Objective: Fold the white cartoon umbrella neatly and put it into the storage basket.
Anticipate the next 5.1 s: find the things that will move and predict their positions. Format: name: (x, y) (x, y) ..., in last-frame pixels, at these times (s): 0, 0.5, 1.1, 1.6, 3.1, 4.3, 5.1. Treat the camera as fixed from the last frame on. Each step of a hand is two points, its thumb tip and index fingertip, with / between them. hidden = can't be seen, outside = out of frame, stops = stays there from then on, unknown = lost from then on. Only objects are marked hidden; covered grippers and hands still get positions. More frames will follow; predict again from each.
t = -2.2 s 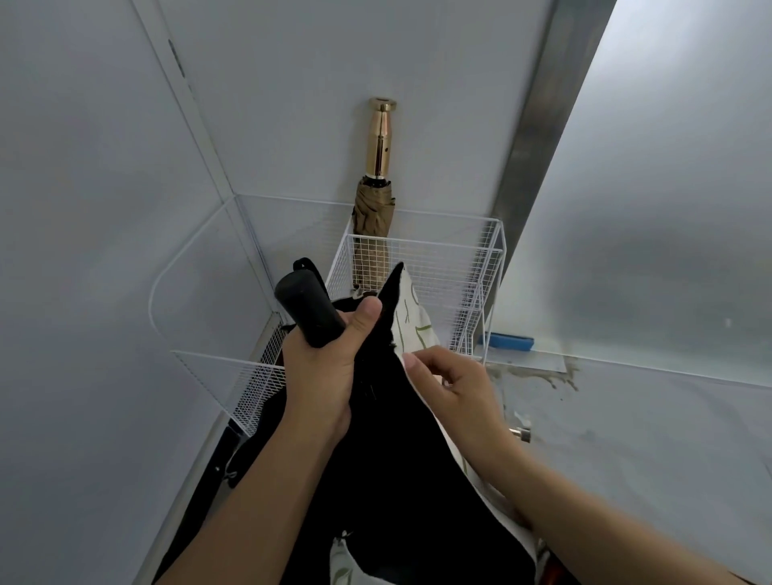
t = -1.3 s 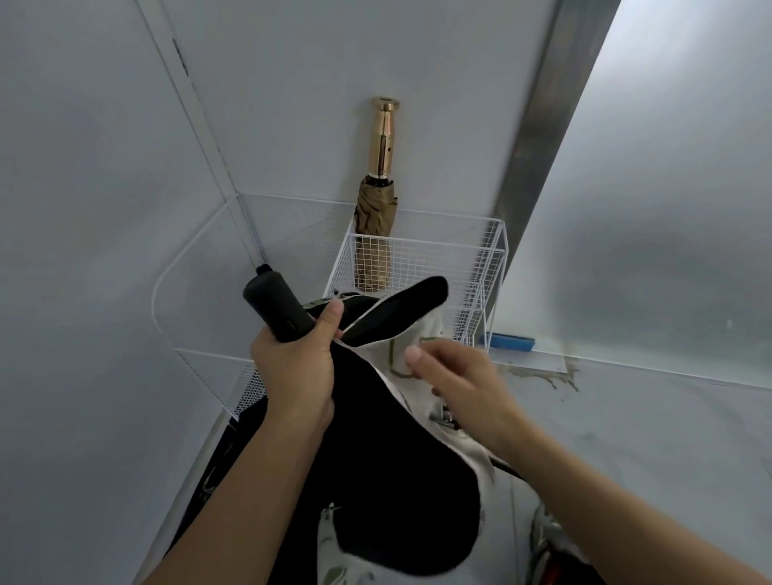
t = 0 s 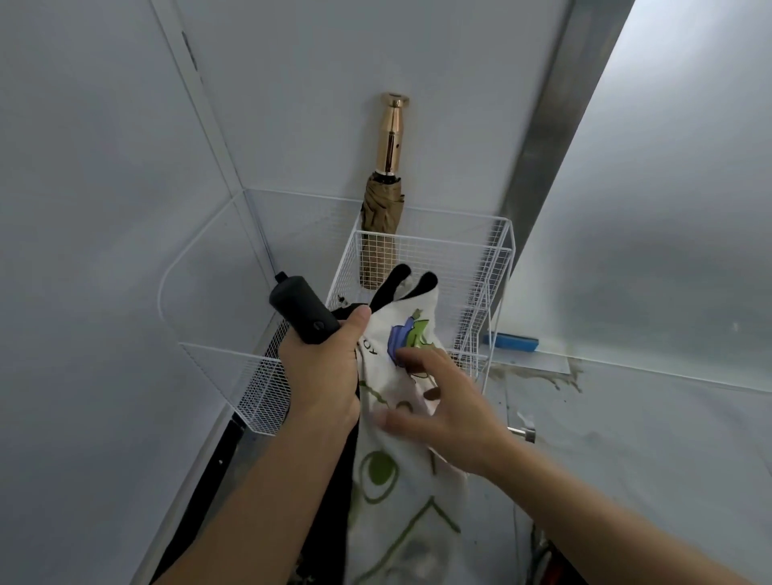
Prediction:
white cartoon umbrella with black lining: (380, 444) (378, 451) (377, 462) (376, 443) (376, 449) (346, 438) (343, 426)
left hand: (370, 311)/(353, 321) (409, 346)/(395, 322) (375, 318)/(363, 323) (364, 328)/(346, 325) (390, 330)/(381, 326) (325, 310)/(304, 315) (309, 299)/(288, 305)
right hand: (374, 411)/(391, 352) (428, 452)/(407, 426) (394, 466)/(396, 386) (513, 321)/(538, 303) (396, 388)/(390, 393) (473, 336)/(476, 321) (462, 395)/(453, 393)

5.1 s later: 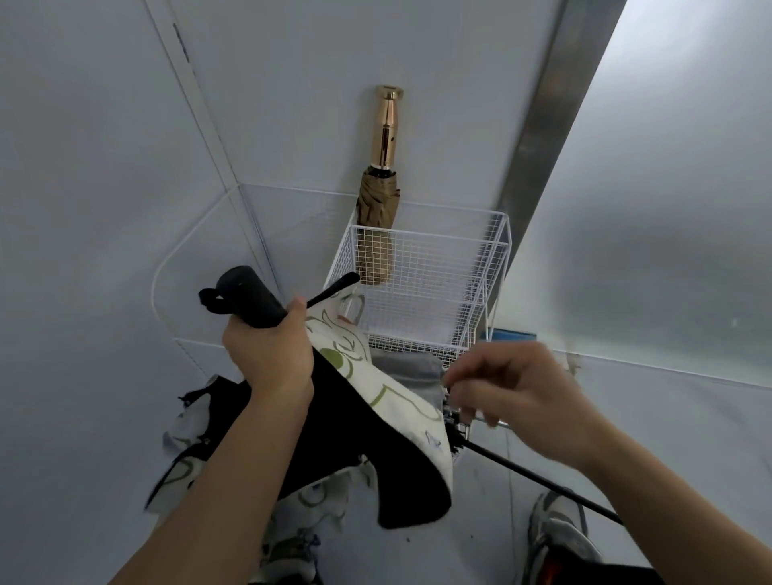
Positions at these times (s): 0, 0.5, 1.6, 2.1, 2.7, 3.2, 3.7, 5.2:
white cartoon umbrella with black lining: (335, 422) (353, 432) (370, 417) (372, 452) (373, 453) (379, 445) (375, 442) (366, 445)
left hand: (301, 294)/(280, 300) (345, 314)/(325, 317) (379, 311)/(350, 320) (399, 333)/(385, 329) (367, 334)/(344, 335) (361, 311)/(351, 315) (356, 329)/(346, 326) (356, 321)/(336, 325)
right hand: (453, 390)/(444, 388) (482, 329)/(474, 311) (397, 452)/(389, 383) (418, 481)/(379, 457) (505, 338)/(500, 325) (414, 364)/(409, 357) (393, 442)/(394, 374) (369, 393)/(389, 387)

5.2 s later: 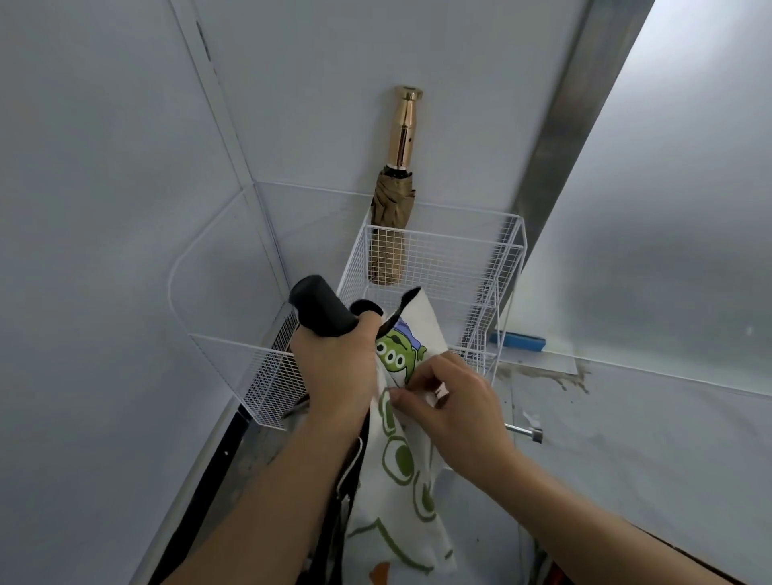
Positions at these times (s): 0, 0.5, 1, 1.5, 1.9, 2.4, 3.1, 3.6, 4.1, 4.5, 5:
white cartoon umbrella with black lining: (384, 444) (380, 443) (363, 453) (381, 456) (365, 433) (389, 447) (389, 452) (362, 440) (377, 452) (382, 447) (353, 428)
left hand: (374, 320)/(355, 324) (392, 294)/(384, 294) (359, 305)/(342, 317) (398, 323)/(375, 328) (356, 305)/(340, 315) (398, 295)/(374, 322) (408, 322)/(387, 326) (375, 331)/(363, 322) (360, 321)/(335, 323) (373, 294)/(384, 299) (306, 318)/(287, 320)
right hand: (387, 392)/(406, 386) (430, 458)/(399, 432) (406, 419)/(391, 359) (442, 415)/(448, 418) (520, 299)/(536, 291) (407, 386)/(406, 390) (409, 372)/(406, 379) (504, 373)/(496, 378) (406, 430)/(416, 376) (423, 466)/(392, 446) (420, 508)/(392, 402)

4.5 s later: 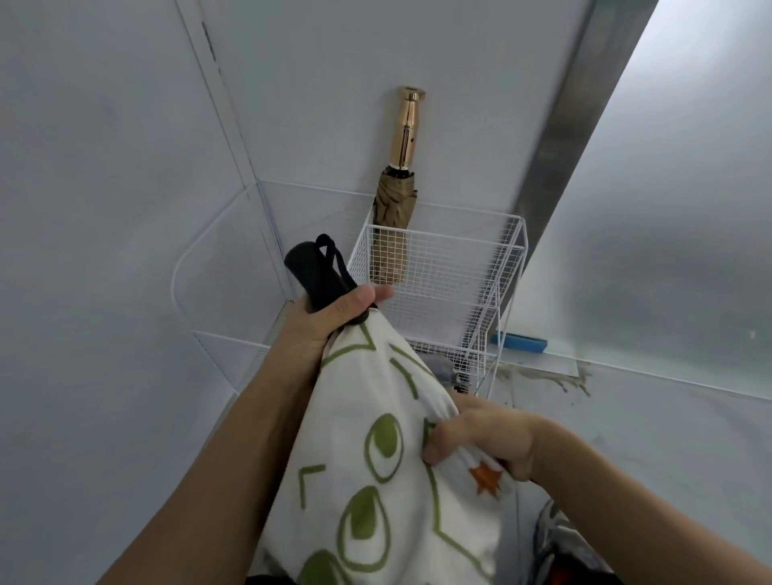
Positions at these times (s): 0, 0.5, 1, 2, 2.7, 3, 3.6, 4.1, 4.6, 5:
white cartoon umbrella with black lining: (380, 444) (351, 425) (399, 435) (352, 426) (386, 432) (371, 433) (340, 417) (358, 435) (380, 440) (377, 434)
left hand: (372, 292)/(384, 297) (307, 316)/(287, 318) (374, 307)/(373, 326) (311, 310)/(291, 323) (378, 312)/(364, 326) (343, 295)/(341, 319) (268, 300)/(272, 323) (324, 310)/(307, 331) (380, 320)/(368, 325) (369, 311)/(366, 318)
right hand: (420, 463)/(390, 444) (416, 505)/(390, 399) (503, 304)/(510, 353) (437, 380)/(428, 376) (491, 320)/(486, 354) (460, 359)/(459, 360) (411, 501)/(380, 383) (441, 391)/(432, 345) (489, 346)/(467, 355) (536, 333)/(523, 330)

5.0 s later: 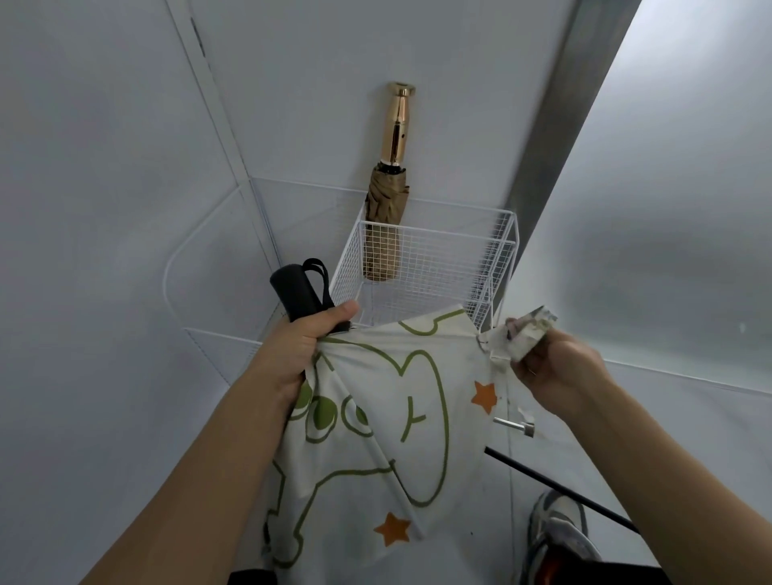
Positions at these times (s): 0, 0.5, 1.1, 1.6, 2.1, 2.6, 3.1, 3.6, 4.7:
white cartoon umbrella with black lining: (368, 428) (352, 431) (440, 357) (473, 325) (475, 334) (450, 357) (432, 359) (410, 377) (397, 369)
left hand: (359, 306)/(357, 313) (320, 303)/(322, 320) (399, 347)/(385, 305) (351, 339)/(344, 333) (348, 304)/(344, 286) (386, 311)/(407, 297) (395, 297)/(380, 300) (392, 333)/(350, 327) (358, 301)/(347, 302)
right hand: (526, 327)/(512, 324) (405, 379)/(416, 332) (454, 382)/(458, 357) (478, 355)/(489, 318) (485, 364)/(482, 336) (470, 377)/(469, 357) (450, 365)/(460, 339) (421, 429)/(427, 380) (431, 396)/(442, 356)

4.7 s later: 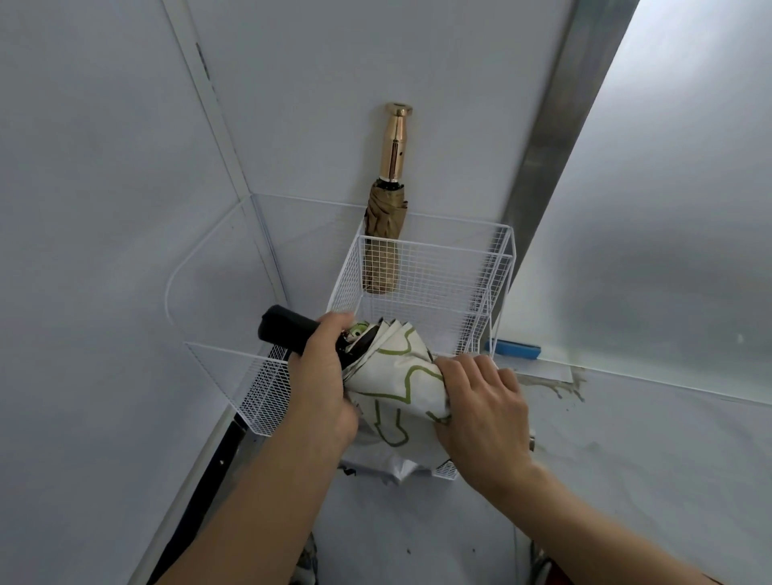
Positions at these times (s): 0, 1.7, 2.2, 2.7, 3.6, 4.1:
white cartoon umbrella with black lining: (396, 384) (405, 407) (402, 428) (406, 412) (413, 399) (405, 400)
left hand: (357, 316)/(347, 317) (378, 327)/(354, 329) (366, 320)/(344, 329) (368, 322)/(364, 326) (373, 292)/(378, 303) (364, 325)/(352, 329)
right hand: (430, 411)/(440, 370) (451, 352)/(449, 370) unknown

